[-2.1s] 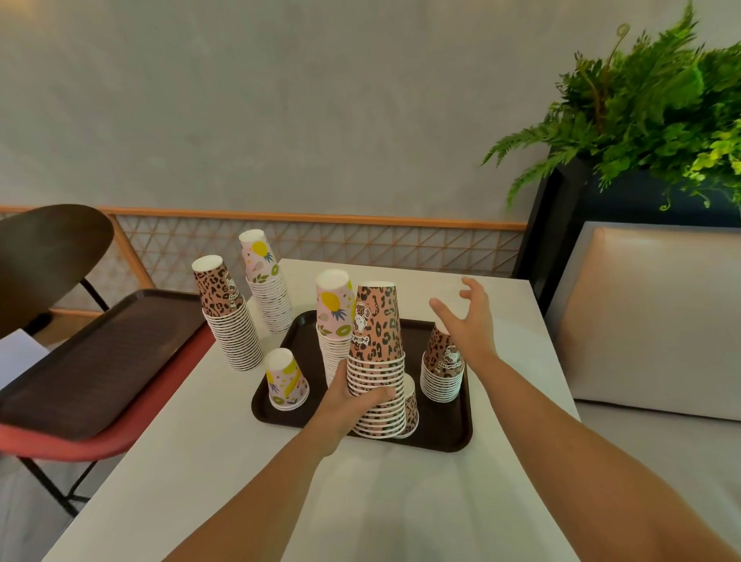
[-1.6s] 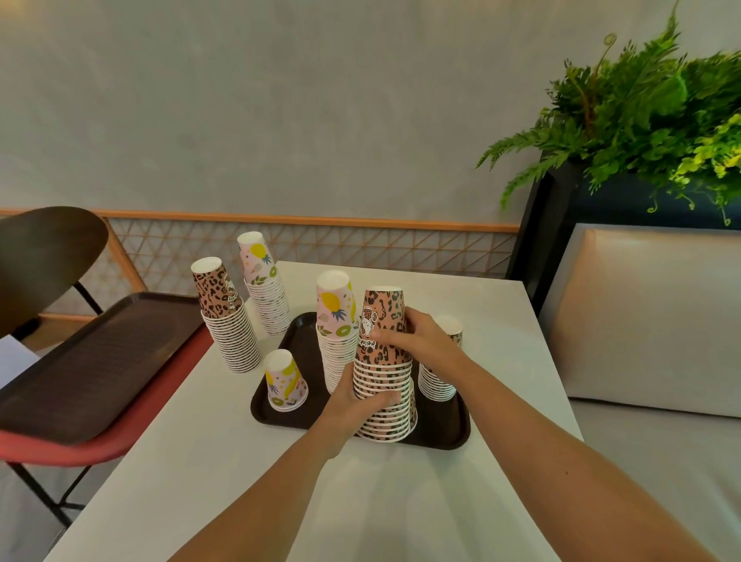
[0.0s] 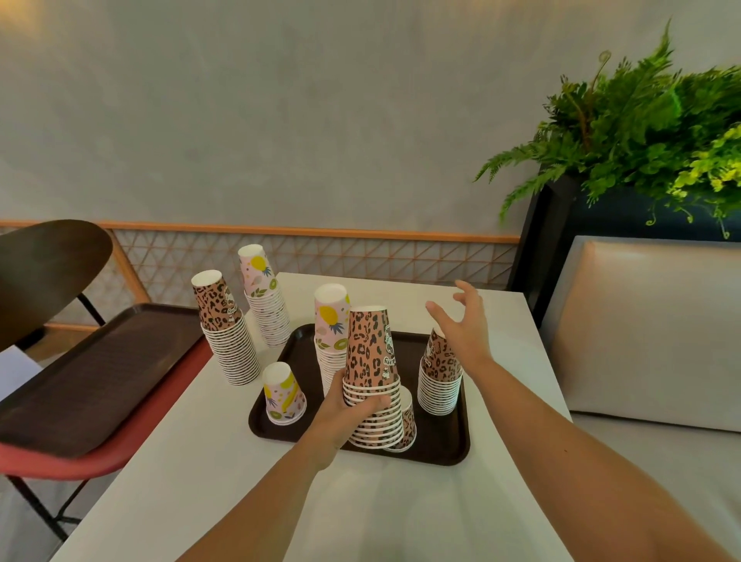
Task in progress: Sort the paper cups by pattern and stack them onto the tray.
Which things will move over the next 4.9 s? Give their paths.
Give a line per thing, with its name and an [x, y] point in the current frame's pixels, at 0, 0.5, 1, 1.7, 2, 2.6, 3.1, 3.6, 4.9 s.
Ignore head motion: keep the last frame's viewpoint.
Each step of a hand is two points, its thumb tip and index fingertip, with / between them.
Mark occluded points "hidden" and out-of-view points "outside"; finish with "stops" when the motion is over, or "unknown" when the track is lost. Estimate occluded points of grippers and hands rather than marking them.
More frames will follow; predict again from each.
stack of leopard-print paper cups: [372, 378] [380, 375] [381, 384] [380, 375] [381, 372] [381, 390] [379, 374] [376, 368] [378, 374]
left hand: [395, 400]/[364, 365] [405, 403]/[383, 370] [397, 412]/[384, 383] [394, 399]/[381, 375] [395, 394]/[384, 371] [399, 405]/[387, 374] [392, 407]/[379, 378] stops
right hand: [429, 302]/[455, 281] [366, 342]/[373, 322] [388, 284]/[394, 280] [432, 318]/[468, 292] [413, 302]/[440, 274] [369, 339]/[376, 321] [399, 267]/[409, 260] [430, 323]/[463, 295] [389, 295]/[397, 295]

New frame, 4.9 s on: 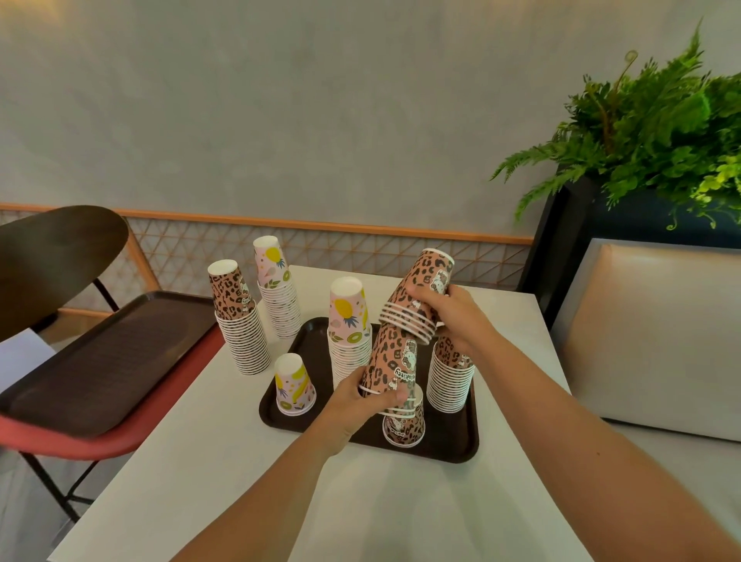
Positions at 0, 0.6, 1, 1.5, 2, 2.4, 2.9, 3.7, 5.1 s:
stack of leopard-print paper cups: [391, 369] [394, 358] [397, 356] [409, 342] [444, 288] [480, 255] [468, 312] stops
left hand: [405, 393]/[389, 368] [409, 380]/[393, 361] [411, 377]/[395, 359] [425, 368]/[412, 349] [463, 319]/[443, 294] [499, 289]/[485, 256] [462, 277]/[461, 270] [276, 256]/[286, 263] [248, 357]/[232, 336]
right hand: [406, 290]/[414, 291] [451, 281]/[484, 267] [451, 286]/[484, 265] [454, 284]/[484, 257] [438, 294]/[461, 253] [475, 265]/[502, 221] [472, 280]/[493, 247] [300, 252]/[305, 243] [209, 289]/[234, 266]

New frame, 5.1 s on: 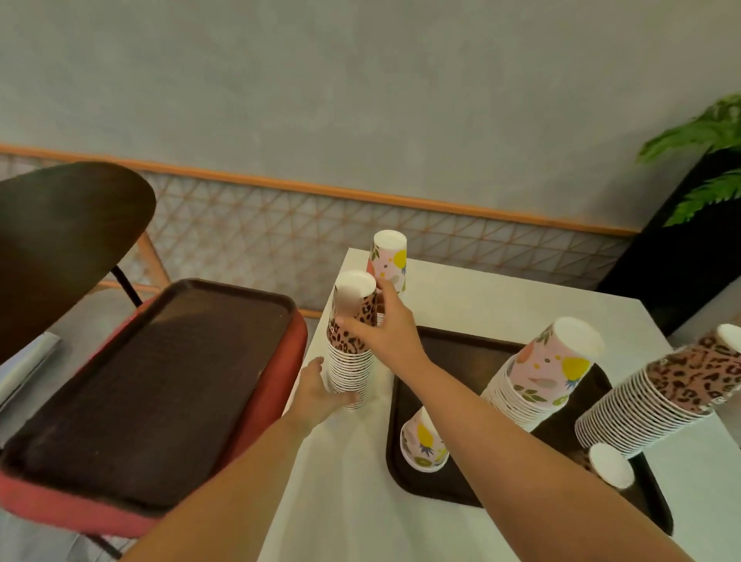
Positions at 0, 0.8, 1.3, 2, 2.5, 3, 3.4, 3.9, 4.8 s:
stack of leopard-print paper cups: [350, 338] [358, 333] [359, 344] [465, 431] [527, 468] [525, 504] [548, 493] [553, 474] [554, 458]
left hand: [366, 396]/[325, 358] [367, 397]/[343, 357] [381, 417]/[348, 367] [487, 510]/[416, 431] outside/[472, 461] outside/[490, 465] outside/[517, 478] outside/[520, 474] [597, 550]/[522, 460]
right hand: [338, 317]/[362, 279] [352, 298]/[375, 264] [341, 312]/[369, 272] [477, 403]/[480, 336] [532, 421]/[531, 367] [578, 399]/[588, 357] [645, 374]/[633, 321] outside [617, 476]/[640, 427]

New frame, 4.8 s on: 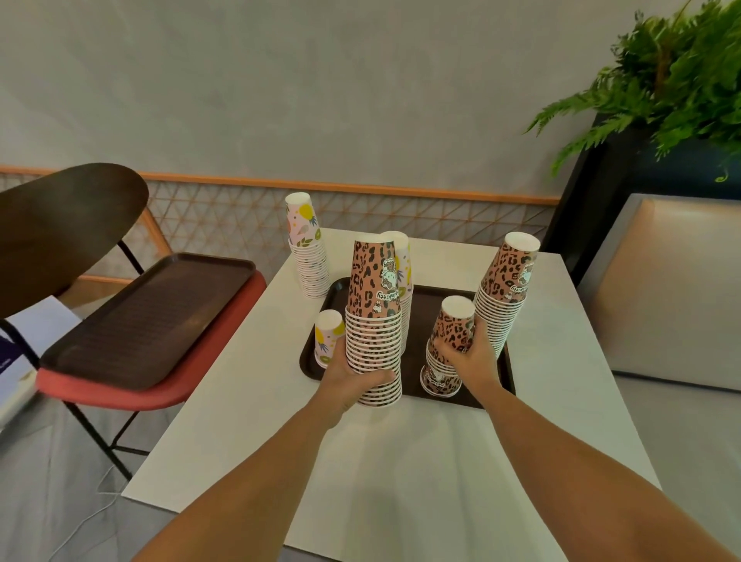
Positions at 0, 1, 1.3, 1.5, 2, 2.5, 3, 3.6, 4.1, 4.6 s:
stack of leopard-print paper cups: [374, 321] [390, 352] [388, 355] [387, 354] [382, 342] [386, 339] [395, 341] [386, 357] [386, 347] [389, 341]
left hand: [394, 375]/[363, 330] [408, 392]/[379, 341] [406, 398]/[376, 346] [403, 406]/[372, 352] [402, 394]/[370, 342] [405, 390]/[371, 342] [413, 392]/[381, 343] [402, 402]/[374, 352] [405, 390]/[376, 343] [408, 384]/[377, 337]
right hand: [435, 343]/[464, 314] [387, 287]/[401, 267] [396, 264]/[411, 246] [428, 229]/[451, 210] [435, 320]/[470, 292] [425, 296]/[443, 276] [388, 317]/[400, 290] [424, 254]/[446, 232] [439, 317]/[474, 288] [431, 287]/[455, 264]

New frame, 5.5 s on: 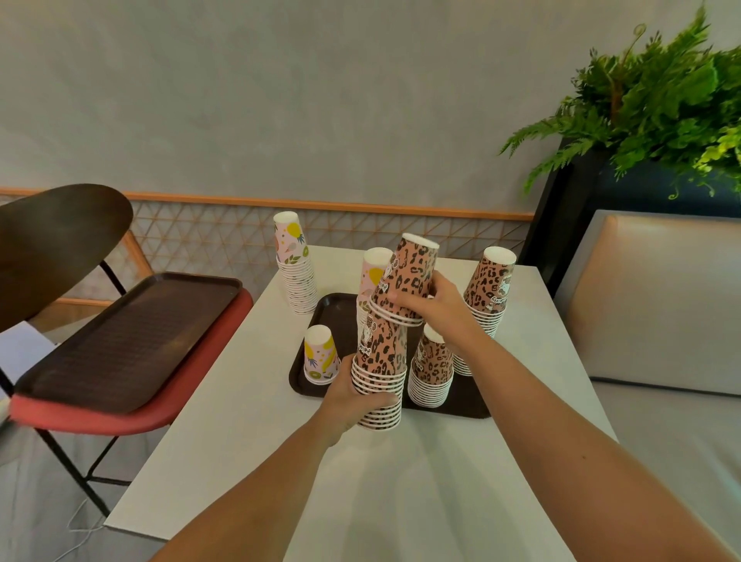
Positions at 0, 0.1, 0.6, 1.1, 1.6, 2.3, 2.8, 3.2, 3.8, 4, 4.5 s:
stack of leopard-print paper cups: [380, 369] [379, 364] [380, 359] [384, 353] [386, 358] [382, 367] [386, 358] [391, 352] [387, 377] [386, 370] [383, 357]
left hand: [399, 402]/[371, 356] [398, 402]/[369, 357] [398, 396]/[369, 353] [404, 390]/[374, 349] [402, 393]/[375, 354] [401, 396]/[377, 361] [404, 389]/[377, 353] [410, 383]/[380, 346] [409, 392]/[380, 346] [407, 394]/[377, 351] [404, 388]/[375, 352]
right hand: [389, 295]/[404, 274] [403, 275]/[423, 257] [422, 324]/[451, 298] [403, 322]/[424, 294] [375, 339]/[393, 314] [432, 279]/[462, 260] [428, 322]/[460, 296] [384, 327]/[416, 286] [388, 308]/[397, 294] [399, 283]/[409, 274] [440, 271]/[465, 256]

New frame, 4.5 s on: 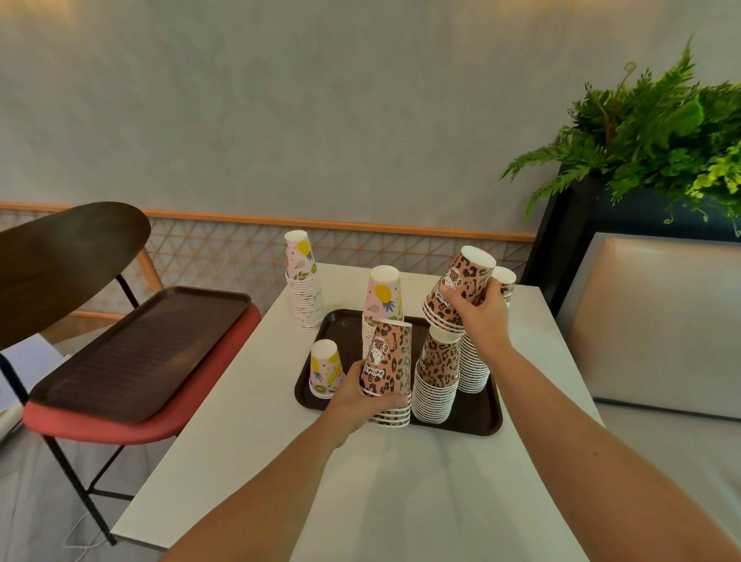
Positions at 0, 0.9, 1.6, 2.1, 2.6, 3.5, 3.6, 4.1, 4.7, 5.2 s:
stack of leopard-print paper cups: [387, 371] [394, 360] [390, 381] [391, 362] [390, 355] [433, 269] [439, 269] [442, 330] stops
left hand: [407, 401]/[379, 366] [417, 389]/[390, 354] [413, 399]/[388, 357] [411, 396]/[385, 362] [411, 382]/[384, 354] [445, 294]/[432, 269] [450, 296]/[438, 269] [440, 288]/[432, 269] [355, 257]/[360, 258] [271, 273]/[272, 268]
right hand: [442, 288]/[467, 275] [387, 343]/[417, 309] [384, 332]/[398, 317] [427, 271]/[451, 259] [426, 327]/[463, 293] [445, 272]/[448, 255] [450, 276]/[453, 255] [466, 274]/[466, 260] [376, 242]/[376, 236] [277, 262]/[289, 249]

